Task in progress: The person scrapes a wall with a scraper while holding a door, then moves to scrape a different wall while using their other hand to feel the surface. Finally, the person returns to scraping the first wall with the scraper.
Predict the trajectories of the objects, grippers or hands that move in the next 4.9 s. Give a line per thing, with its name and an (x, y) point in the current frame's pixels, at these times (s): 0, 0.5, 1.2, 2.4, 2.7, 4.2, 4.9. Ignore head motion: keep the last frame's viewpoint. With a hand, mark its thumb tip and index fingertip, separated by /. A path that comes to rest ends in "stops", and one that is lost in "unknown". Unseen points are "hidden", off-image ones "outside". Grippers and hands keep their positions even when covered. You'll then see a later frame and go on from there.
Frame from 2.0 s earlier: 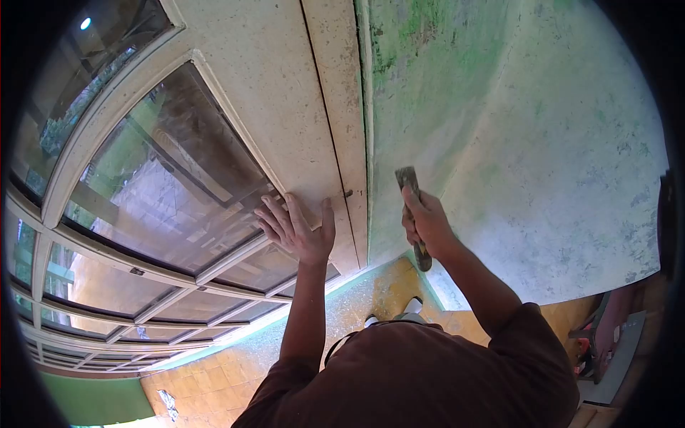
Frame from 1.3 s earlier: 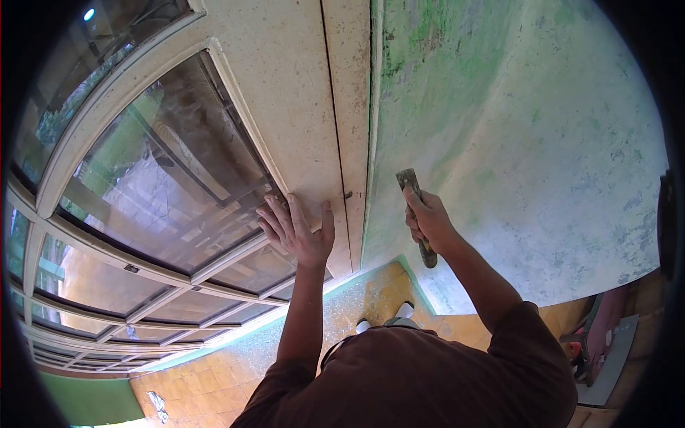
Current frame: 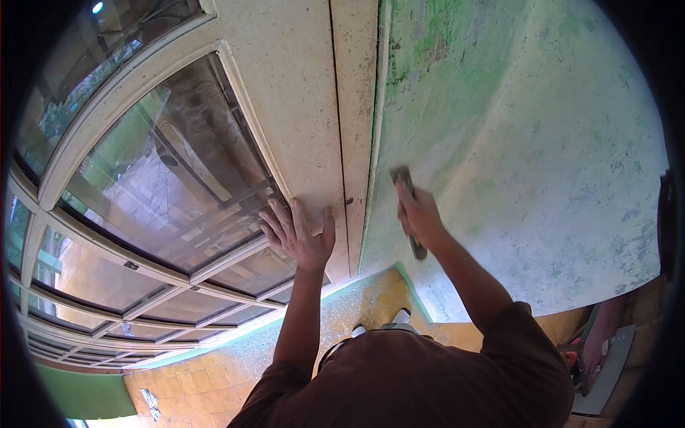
metal scraper with black and yellow handle: (410, 212) (410, 211) (397, 273) (488, 178) (540, 129) (518, 97) (528, 107)
right hand: (400, 187)/(405, 210) (402, 182)/(406, 205) (383, 255)/(389, 271) (489, 179)/(482, 181) (566, 138)/(546, 133) (549, 93)/(529, 101) (555, 98)/(537, 109)

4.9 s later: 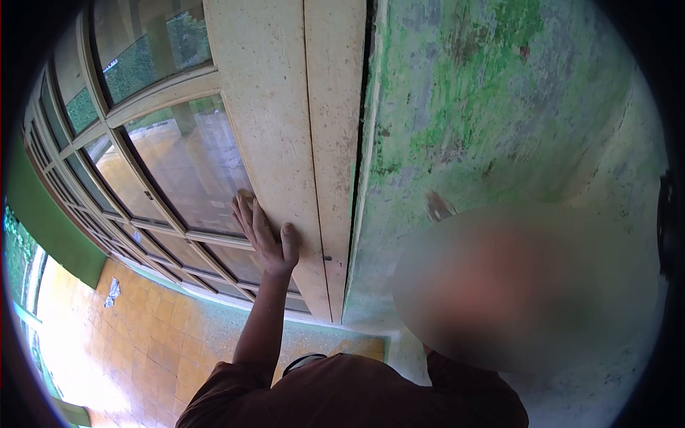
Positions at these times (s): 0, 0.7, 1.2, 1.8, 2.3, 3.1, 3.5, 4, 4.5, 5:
metal scraper with black and yellow handle: (503, 265) (508, 289) (502, 266) (493, 242) hidden hidden hidden hidden (474, 221) (490, 265)
right hand: (551, 270)/(521, 273) (554, 291)/(525, 287) (550, 247)/(524, 253) (538, 231)/(513, 237) (534, 275)/(516, 268) (549, 288)/(521, 275) (551, 278)/(524, 269) (550, 283)/(521, 268) (536, 227)/(497, 223) (553, 284)/(519, 269)

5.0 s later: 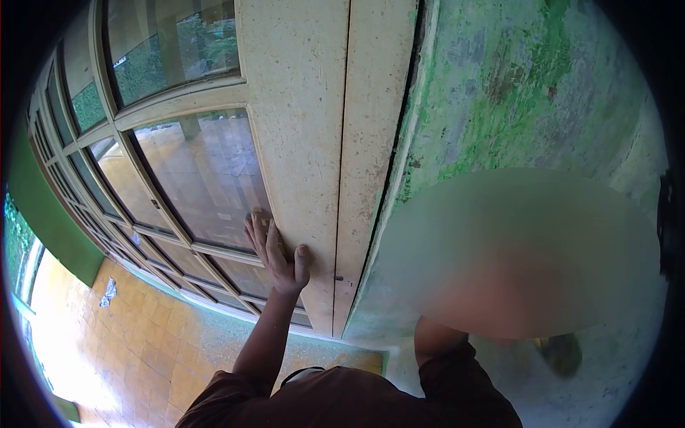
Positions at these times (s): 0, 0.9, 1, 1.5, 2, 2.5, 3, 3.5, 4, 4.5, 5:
metal scraper with black and yellow handle: (510, 297) (514, 271) (521, 278) (521, 273) (522, 272) (528, 276) (527, 298) (526, 301) (526, 279) stops
right hand: (563, 315)/(535, 301) (568, 321)/(545, 300) (570, 300)/(541, 285) (566, 299)/(537, 288) (570, 302)/(541, 291) (570, 294)/(544, 286) (568, 302)/(540, 294) (568, 307)/(542, 299) (561, 281)/(537, 281) (562, 278)/(535, 279) (565, 300)/(545, 292)

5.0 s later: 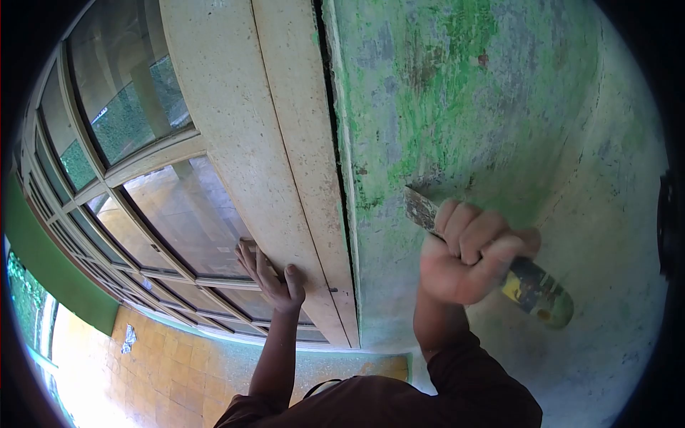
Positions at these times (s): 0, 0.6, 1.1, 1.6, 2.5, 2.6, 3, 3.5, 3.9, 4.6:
metal scraper with black and yellow handle: (487, 256) (496, 249) (501, 258) (503, 260) (497, 243) (503, 258) (481, 243) (493, 252) (485, 256) (483, 248)
right hand: (535, 275)/(513, 270) (526, 256)/(503, 257) (508, 259)/(489, 257) (532, 258)/(505, 250) (533, 248)/(507, 250) (537, 254)/(511, 256) (533, 262)/(503, 259) (547, 266)/(515, 260) (523, 263)/(493, 255) (537, 273)/(501, 256)

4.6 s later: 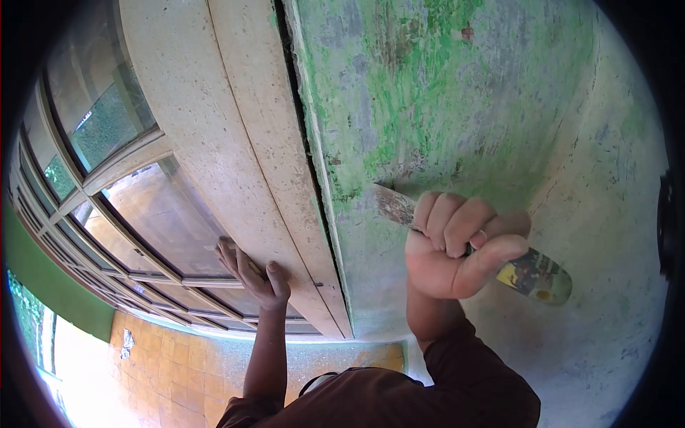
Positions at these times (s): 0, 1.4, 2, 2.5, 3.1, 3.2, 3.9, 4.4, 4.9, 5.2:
metal scraper with black and yellow handle: (471, 244) (473, 254) (482, 278) (462, 283) (406, 365) (410, 369) (385, 373) (373, 349) (373, 322) (365, 341)
left hand: (270, 263)/(237, 243) (270, 263)/(239, 244) (268, 263)/(238, 243) (271, 263)/(240, 244) (274, 265)/(241, 247) (274, 266)/(241, 248) (264, 288)/(235, 259) (264, 278)/(236, 257) stops
right hand: (533, 272)/(492, 252) (529, 275)/(485, 261) (527, 293)/(491, 271) (427, 329)/(424, 263) (398, 375)/(410, 367) (402, 380)/(412, 372) (381, 376)/(377, 373) (373, 331)/(370, 342) (371, 307)/(368, 319) (365, 319)/(363, 331)

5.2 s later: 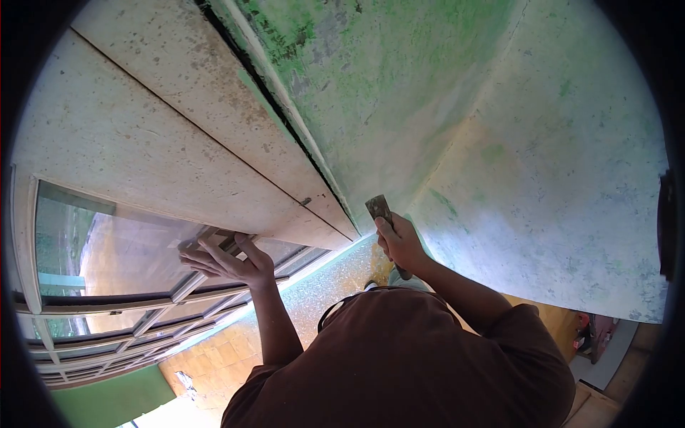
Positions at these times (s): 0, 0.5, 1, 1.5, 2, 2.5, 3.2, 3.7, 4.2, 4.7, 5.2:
metal scraper with black and yellow handle: (390, 236) (378, 206) (391, 216) (397, 239) (388, 215) (388, 215) (376, 206) (371, 222) (364, 238) (363, 225) (375, 242)
right hand: (376, 211)/(381, 226) (368, 192)/(372, 209) (381, 195)/(384, 212) (384, 210)/(388, 227) (378, 197)/(382, 214) (378, 196)/(382, 214) (367, 185)/(372, 206) (359, 198)/(365, 219) (353, 213)/(359, 230) (353, 202)/(358, 220) (361, 221)/(366, 236)

